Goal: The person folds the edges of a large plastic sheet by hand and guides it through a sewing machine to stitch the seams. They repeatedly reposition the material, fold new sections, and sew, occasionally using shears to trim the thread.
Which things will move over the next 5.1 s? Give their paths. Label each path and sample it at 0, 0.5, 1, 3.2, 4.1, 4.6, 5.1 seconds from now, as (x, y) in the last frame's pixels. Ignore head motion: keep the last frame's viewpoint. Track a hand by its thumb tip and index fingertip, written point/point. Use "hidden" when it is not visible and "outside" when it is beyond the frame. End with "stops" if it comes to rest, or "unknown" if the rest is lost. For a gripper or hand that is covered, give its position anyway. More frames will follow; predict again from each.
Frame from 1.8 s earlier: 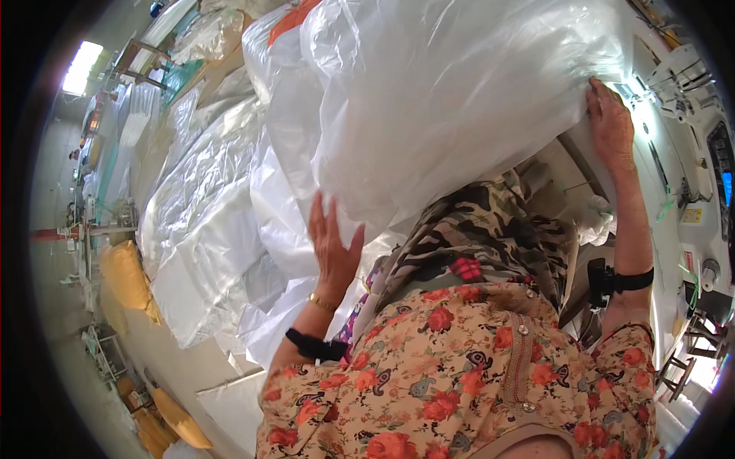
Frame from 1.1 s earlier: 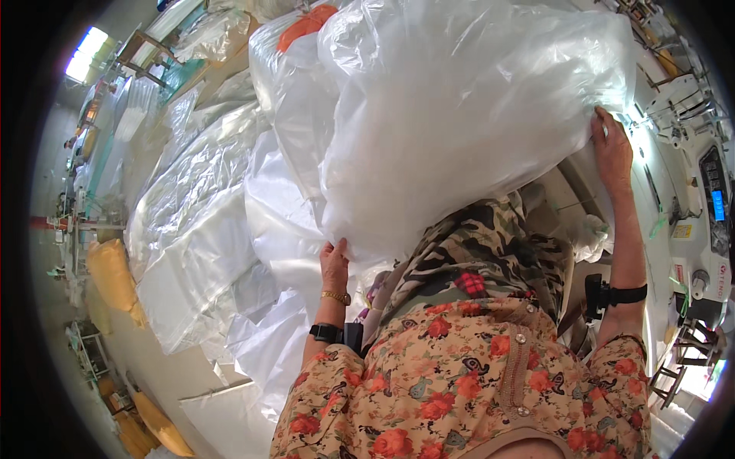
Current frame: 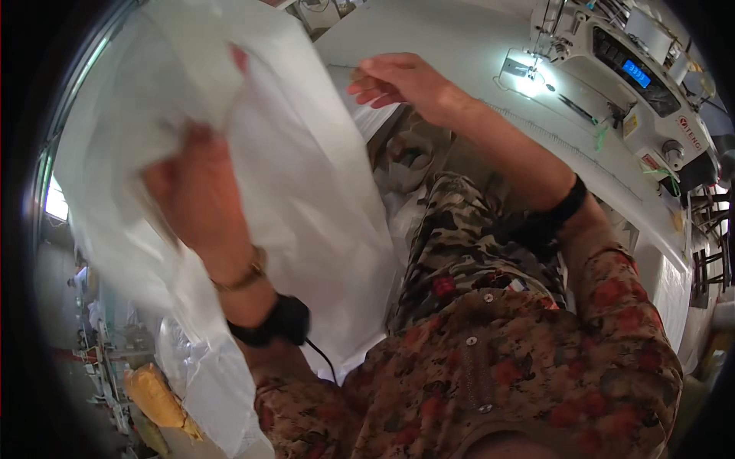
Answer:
large white plastic sheet: (270, 172) (236, 207) (285, 201) (375, 232) (464, 213) (496, 203) (502, 234)
large white plastic sheet: hidden hidden hidden hidden (569, 281) (569, 281) (563, 306)
right hand: (363, 64)/(353, 80) (367, 268)/(369, 262) (321, 108)/(366, 120) (537, 254)/(523, 265) (506, 252)/(497, 231) (533, 205)/(532, 203) (547, 275)/(549, 273)

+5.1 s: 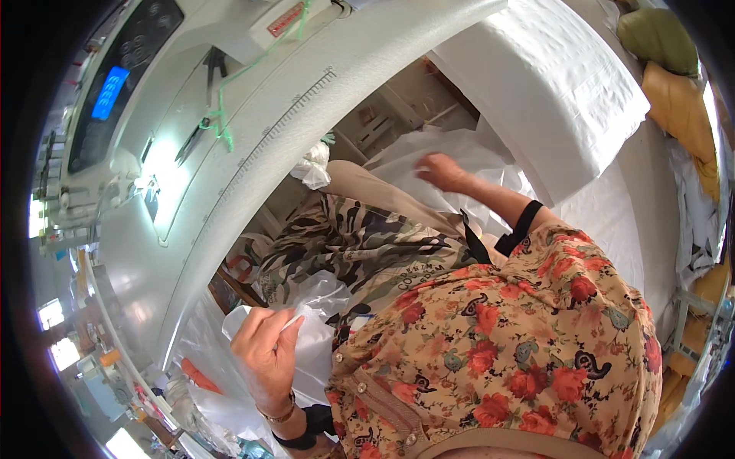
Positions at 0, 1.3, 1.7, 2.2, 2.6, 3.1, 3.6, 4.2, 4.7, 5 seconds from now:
large white plastic sheet: (308, 339) (286, 348) (287, 371) (240, 403) (249, 413) (286, 367) (283, 366) (304, 395) (321, 402) (329, 400)
large white plastic sheet: (459, 172) (433, 150) (424, 162) (340, 243) (338, 212) (346, 240) (341, 236) (140, 393) (186, 312) (188, 315)
left hand: (303, 320)/(289, 314) (275, 324)/(260, 323) (274, 327)/(251, 294) (332, 318)/(246, 248) (292, 310)/(267, 294) (252, 305)/(246, 298) (250, 323)/(241, 316) outside (275, 408)/(285, 417) (277, 410)/(286, 418)
right hand: (414, 176)/(415, 169) (487, 115)/(483, 121) (482, 96)/(448, 87) (310, 185)/(285, 186) (282, 301)/(285, 292) (440, 108)/(434, 97) (455, 125)/(425, 146) (144, 435)/(131, 405) (270, 258)/(266, 252) (225, 250)/(224, 256)

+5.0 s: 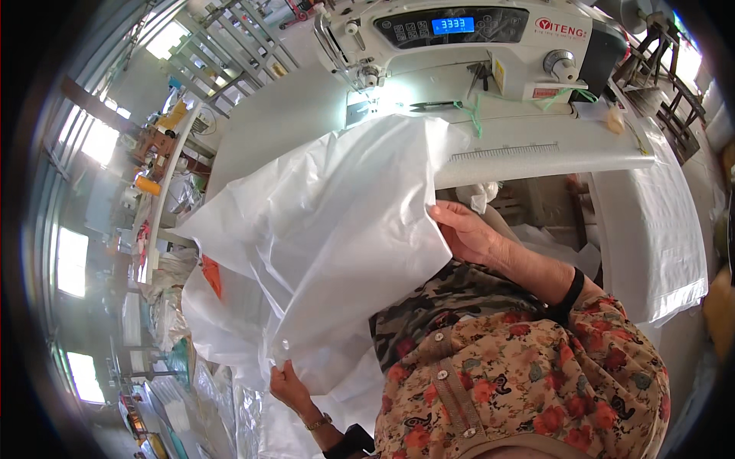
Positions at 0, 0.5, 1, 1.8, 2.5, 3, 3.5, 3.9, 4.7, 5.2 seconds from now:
large white plastic sheet: (342, 388) (348, 388) (341, 391) (270, 378) (283, 354) (279, 357) (292, 378) (290, 379) (287, 395) (278, 404)
large white plastic sheet: (333, 224) (344, 233) (339, 241) (272, 250) (290, 244) (288, 246) (310, 254) (287, 264) (282, 267) (272, 274)
left hand: (288, 360)/(288, 373) (290, 366)/(294, 375) (261, 401)/(252, 400) (364, 162)/(346, 176) (387, 161)/(379, 170) (388, 162)/(382, 167) (473, 279)/(474, 270) (407, 216)/(402, 209) (426, 223)/(400, 222) (422, 231)/(401, 230)
right hand: (426, 208)/(411, 212) (451, 202)/(466, 189) (380, 206)/(369, 162) (358, 226)/(351, 200) (419, 153)/(421, 135) (422, 151)/(428, 136) (404, 181)/(401, 161) (426, 218)/(421, 189) (429, 223)/(417, 216) (430, 233)/(428, 228)

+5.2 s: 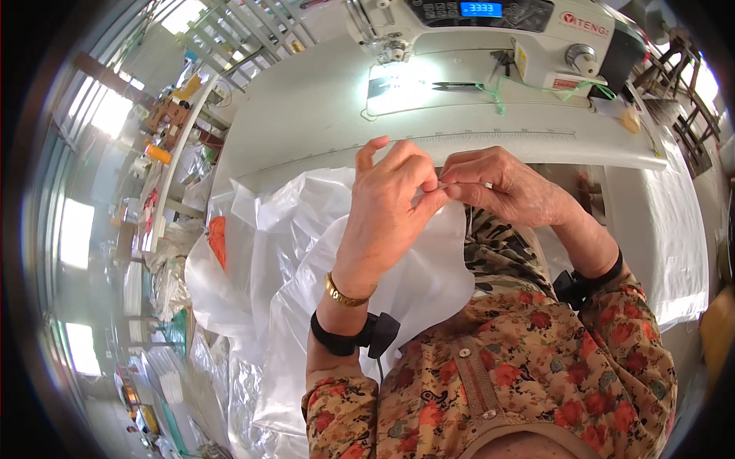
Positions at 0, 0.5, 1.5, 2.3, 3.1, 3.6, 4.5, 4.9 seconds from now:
large white plastic sheet: (281, 367) (388, 278) (388, 294) (319, 251) (355, 223) (382, 265) (356, 222) (366, 229)
large white plastic sheet: (287, 229) (267, 244) (261, 251) hidden hidden hidden (222, 247) (247, 236)
left hand: (442, 198)/(422, 193) (367, 219)/(353, 218) (417, 182)/(393, 147) (246, 122)/(233, 107) (315, 68)/(309, 62) (370, 64)/(362, 62) (331, 69)/(319, 81) (359, 98)/(353, 91)
right hand: (451, 199)/(448, 196) (467, 157)/(469, 154) (432, 157)/(430, 148) (400, 224)/(401, 212) (376, 175)/(379, 176) (380, 202)/(375, 166) (418, 163)/(427, 148) (405, 166)/(406, 165)

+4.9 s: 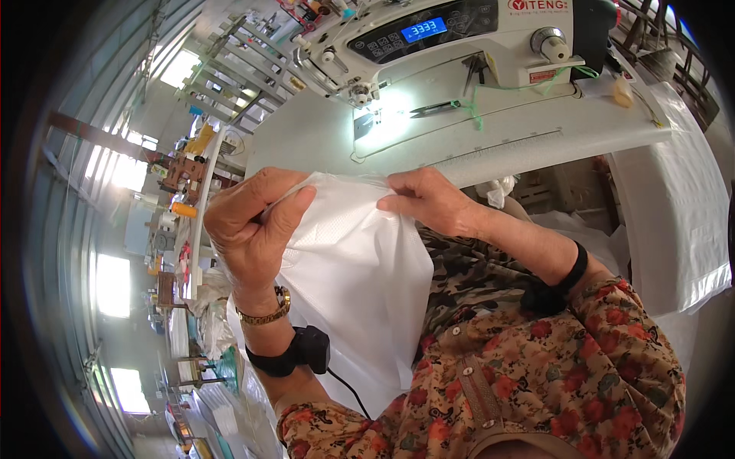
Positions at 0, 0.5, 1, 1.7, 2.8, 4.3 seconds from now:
large white plastic sheet: (350, 281) (389, 274) (418, 273) (416, 277) (404, 269) (422, 227)
large white plastic sheet: (260, 296) (281, 282) (302, 274) (305, 284) (289, 279) (303, 264)
left hand: (303, 187)/(298, 182) (355, 167)/(356, 177) (407, 177)/(401, 186) (402, 164)/(385, 185) (379, 144)/(367, 163) (391, 127)/(389, 128)
right hand: (388, 209)/(392, 206) (462, 236)/(472, 242) (409, 193)/(435, 211) (433, 201)/(425, 167) (388, 167)/(401, 183) (403, 132)/(401, 133)

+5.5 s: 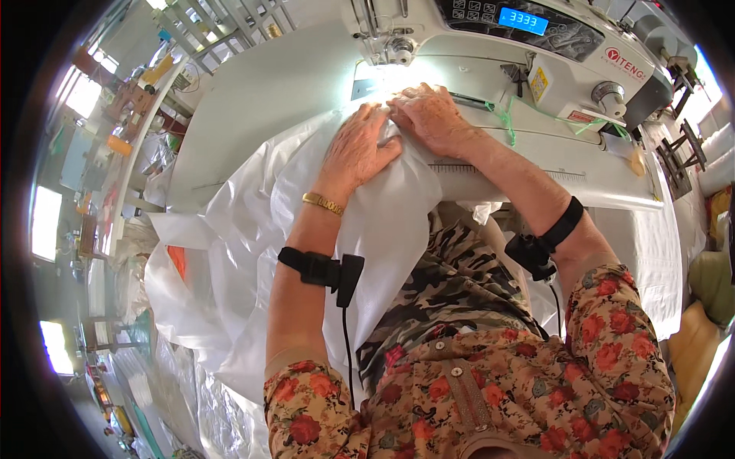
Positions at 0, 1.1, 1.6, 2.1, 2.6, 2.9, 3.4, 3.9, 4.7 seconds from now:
large white plastic sheet: (385, 224) (381, 220) (391, 232) (390, 231) (383, 218) (387, 217) (396, 204) (396, 202) (374, 206)
large white plastic sheet: (247, 229) (243, 222) (244, 229) (247, 224) (245, 211) (234, 222) (235, 224) (236, 224) (251, 204)
left hand: (396, 140)/(386, 110) (391, 126)/(382, 114) (396, 137)/(391, 124) (395, 138)/(387, 125) (391, 125)/(382, 113) (394, 124)/(383, 110) (395, 119)/(386, 104) (394, 121)/(386, 106) (380, 122)/(374, 106)
right hand: (396, 117)/(396, 108) (400, 111)/(403, 110) (407, 113)/(406, 108) (400, 115)/(400, 105) (397, 109)/(402, 105) (402, 111)/(401, 107) (397, 88)/(410, 75) (406, 85)/(419, 70) (525, 94)/(534, 85)

